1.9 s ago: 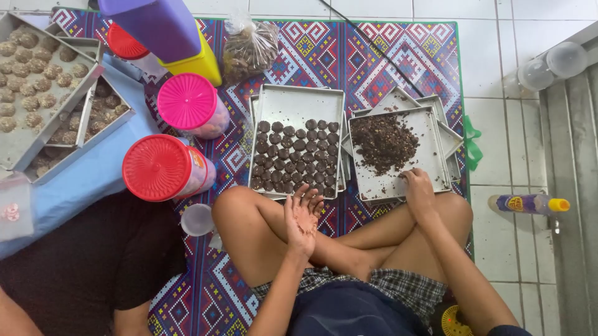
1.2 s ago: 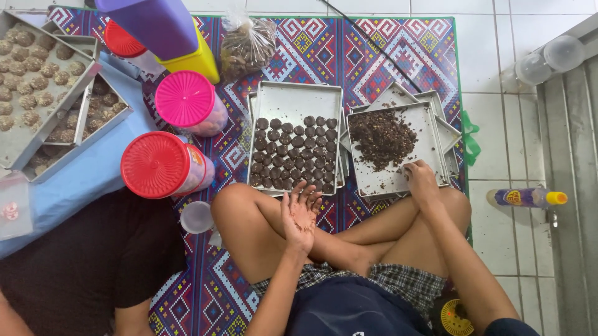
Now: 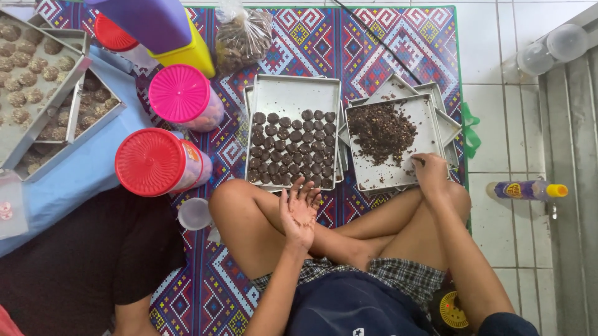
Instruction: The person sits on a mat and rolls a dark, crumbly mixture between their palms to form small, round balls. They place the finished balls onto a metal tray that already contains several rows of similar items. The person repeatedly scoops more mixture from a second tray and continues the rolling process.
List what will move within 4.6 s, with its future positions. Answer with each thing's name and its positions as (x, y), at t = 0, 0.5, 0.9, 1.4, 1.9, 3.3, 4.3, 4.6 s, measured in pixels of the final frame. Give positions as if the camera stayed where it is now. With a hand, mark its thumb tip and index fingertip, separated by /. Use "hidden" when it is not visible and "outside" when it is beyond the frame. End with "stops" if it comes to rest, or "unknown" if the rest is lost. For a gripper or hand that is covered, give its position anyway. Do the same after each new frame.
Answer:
dark brown dough ball: hidden hidden hidden hidden hidden hidden (409, 161) (396, 159)
left hand: (282, 191)/(302, 179) (282, 191)/(301, 179) (280, 192)/(299, 179) (282, 192)/(301, 180) (281, 191)/(300, 180) (283, 192)/(302, 180) (281, 193)/(300, 181) (297, 183)/(316, 171)
right hand: (414, 159)/(413, 156) (399, 168)/(403, 162) (400, 178)/(404, 168) (409, 175)/(407, 173) (394, 174)/(399, 167) (411, 157)/(412, 153) (405, 160)/(406, 157) (398, 158)/(397, 151)

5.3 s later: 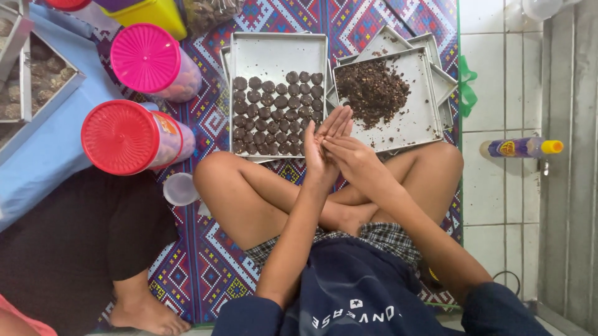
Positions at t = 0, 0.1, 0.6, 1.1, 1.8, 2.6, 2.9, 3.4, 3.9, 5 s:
dark brown dough ball: (324, 147) (327, 148) (328, 149) (319, 148) (308, 147) (288, 149) stops
left hand: (313, 121)/(341, 108) (312, 122)/(340, 109) (312, 119)/(349, 110) (314, 122)/(343, 112) (294, 124)/(312, 108) (270, 128)/(287, 110) stops
right hand: (331, 153)/(322, 144) (335, 153)/(327, 143) (337, 154)/(327, 140) (331, 160)/(320, 152) (371, 128)/(371, 120) (366, 138)/(362, 124) (361, 142)/(357, 130) (369, 136)/(365, 126) (374, 139)/(367, 128) (363, 138)/(364, 135)

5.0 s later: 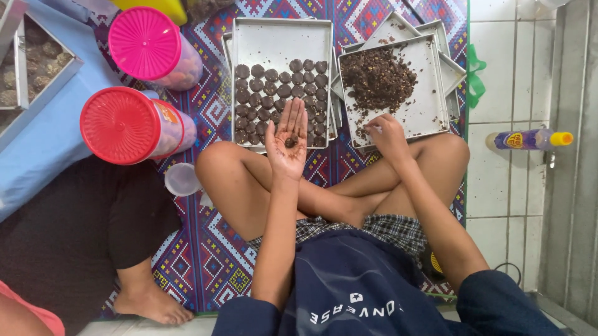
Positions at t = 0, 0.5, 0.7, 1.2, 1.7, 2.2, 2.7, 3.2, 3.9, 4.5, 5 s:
right hand: (368, 129)/(368, 126) (369, 136)/(356, 130) (374, 128)/(363, 119) (366, 139)/(354, 132) (367, 145)/(360, 141) (384, 134)/(378, 136) (393, 141)/(385, 133) (365, 140)/(359, 135) (355, 148)/(353, 141) (356, 149)/(355, 144) (356, 155)/(357, 146)

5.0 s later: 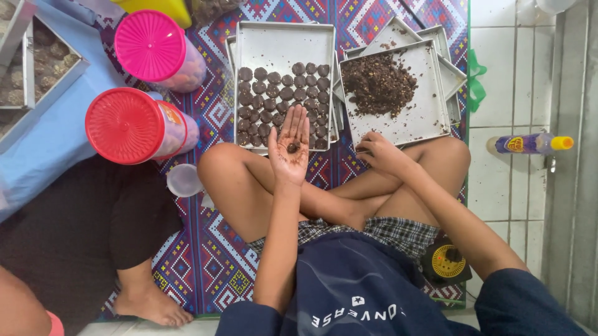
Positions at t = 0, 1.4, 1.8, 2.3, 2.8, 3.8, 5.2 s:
right hand: (357, 158)/(357, 149) (358, 155)/(356, 149) (356, 157)/(360, 153) (356, 157)/(359, 151) (358, 156)/(358, 152) (362, 157)/(364, 155) (368, 145)/(369, 144)

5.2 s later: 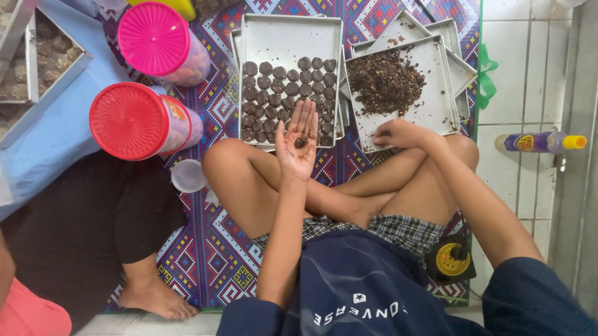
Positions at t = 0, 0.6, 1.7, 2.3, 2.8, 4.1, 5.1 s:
dark brown dough ball: (300, 143) (328, 140) (326, 137) (329, 138) (331, 137) (326, 139) (324, 137)
left hand: (280, 122)/(299, 104) (316, 119)/(336, 105) (321, 115)/(339, 98) (324, 115)/(342, 99) (326, 116)/(343, 98) (318, 118)/(339, 101) (316, 116)/(334, 99)
right hand: (374, 142)/(375, 142) (331, 136)/(328, 131) (337, 132)/(329, 131) (338, 132)/(333, 127) (343, 131)/(337, 124) (334, 144)/(334, 132) (403, 129)/(403, 123)

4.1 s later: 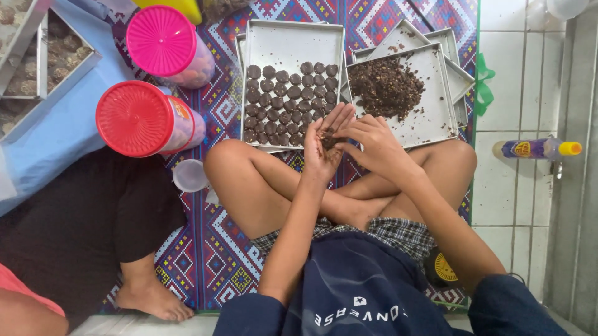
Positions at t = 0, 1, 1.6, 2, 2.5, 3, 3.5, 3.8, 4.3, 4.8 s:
dark brown dough ball: (329, 142) (327, 139) (330, 141) (332, 141) (330, 151) (333, 156) (331, 155) (332, 155) (336, 154) (329, 134)
left hand: (321, 121)/(341, 105) (319, 119)/(337, 103) (323, 121)/(341, 105) (324, 120)/(345, 104) (326, 119)/(355, 106) (330, 119)/(358, 109) (333, 119)/(364, 115) (334, 123)/(362, 116) (335, 120)/(362, 111) (315, 109)/(336, 87)
right hand: (336, 147)/(337, 135) (403, 134)/(403, 129) (393, 126)/(398, 127) (380, 126)/(376, 126) (341, 155)/(328, 142) (344, 154)/(334, 149) (362, 154)/(332, 146) (351, 151)/(332, 147) (345, 154)/(333, 150) (345, 137)/(341, 126)

